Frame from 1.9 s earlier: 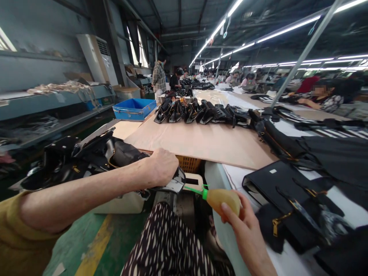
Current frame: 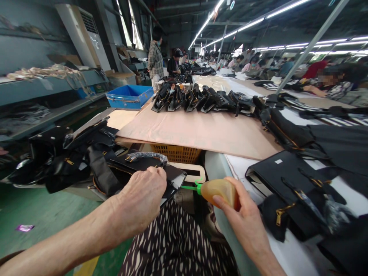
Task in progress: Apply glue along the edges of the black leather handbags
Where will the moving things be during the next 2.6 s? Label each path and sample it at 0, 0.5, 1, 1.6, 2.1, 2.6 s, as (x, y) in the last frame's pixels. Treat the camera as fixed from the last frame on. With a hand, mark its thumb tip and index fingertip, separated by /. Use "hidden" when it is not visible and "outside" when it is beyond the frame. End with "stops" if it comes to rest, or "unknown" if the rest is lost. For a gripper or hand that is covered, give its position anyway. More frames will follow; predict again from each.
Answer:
amber glue bottle with green nozzle: (218, 192) (218, 191) (218, 199) (214, 201) (210, 208) (206, 217)
left hand: (149, 193)/(160, 184) (149, 198)/(158, 181) (149, 203)/(158, 184) (150, 202)/(158, 182) (150, 202)/(157, 188) (149, 200)/(156, 191)
right hand: (217, 193)/(223, 181) (217, 190)/(223, 181) (219, 198)/(224, 187) (216, 198)/(219, 187) (212, 205)/(216, 193) (208, 213)/(212, 197)

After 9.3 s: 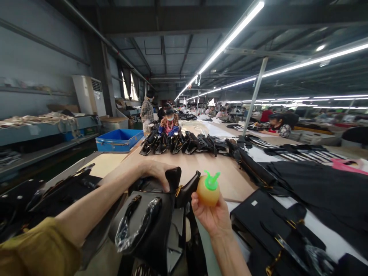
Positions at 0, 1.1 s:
amber glue bottle with green nozzle: (208, 191) (213, 202)
black leather handbag: (151, 219) (149, 207)
left hand: (167, 195)/(179, 178) (174, 206)/(182, 206)
right hand: (210, 183)/(203, 183) (222, 199)/(215, 192)

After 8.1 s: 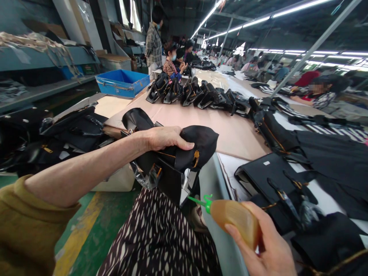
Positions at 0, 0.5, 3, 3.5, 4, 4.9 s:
amber glue bottle with green nozzle: (232, 220) (228, 226) (243, 236) (240, 239) (234, 223) (227, 222)
black leather handbag: (168, 158) (165, 163) hidden hidden hidden (138, 176)
left hand: (196, 151)/(197, 150) (192, 157)/(194, 157) unknown
right hand: (235, 222)/(240, 206) (231, 227)/(236, 210) (278, 255)/(242, 225) (256, 245)/(242, 219) (246, 218)/(235, 206) (236, 216)/(226, 203)

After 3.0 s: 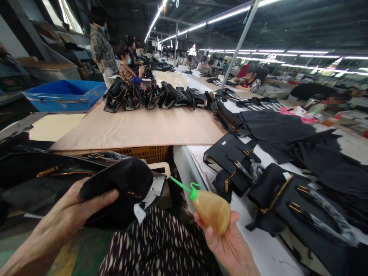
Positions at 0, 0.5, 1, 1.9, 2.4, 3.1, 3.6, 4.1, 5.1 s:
amber glue bottle with green nozzle: (210, 209) (209, 213) (202, 202) (196, 204) (195, 207) (195, 208) (196, 218) (197, 221) (198, 221)
black leather handbag: hidden hidden hidden (94, 197) (95, 197) (96, 199) (99, 200) (103, 196) (106, 195)
right hand: (233, 212)/(210, 201) (218, 211)/(209, 196) (208, 194)/(202, 188) (201, 196)/(195, 188) (198, 198)/(193, 191) (199, 199)/(193, 193) (202, 206)/(191, 206) (203, 207)/(193, 206) (205, 204)/(192, 205)

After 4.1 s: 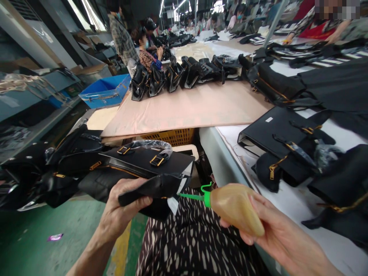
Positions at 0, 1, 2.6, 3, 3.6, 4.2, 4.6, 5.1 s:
amber glue bottle with green nozzle: (235, 208) (236, 208) hidden (241, 211) (240, 211) (234, 190) (233, 195) (234, 190)
black leather handbag: (137, 173) (139, 172) (145, 166) (144, 167) (143, 173) stops
left hand: (154, 197)/(152, 201) (147, 183)/(146, 178) (144, 164)/(143, 152) (142, 165)/(143, 163) (147, 184)/(147, 177) (149, 193)/(145, 196) (149, 195)/(146, 195) (151, 195)/(149, 196)

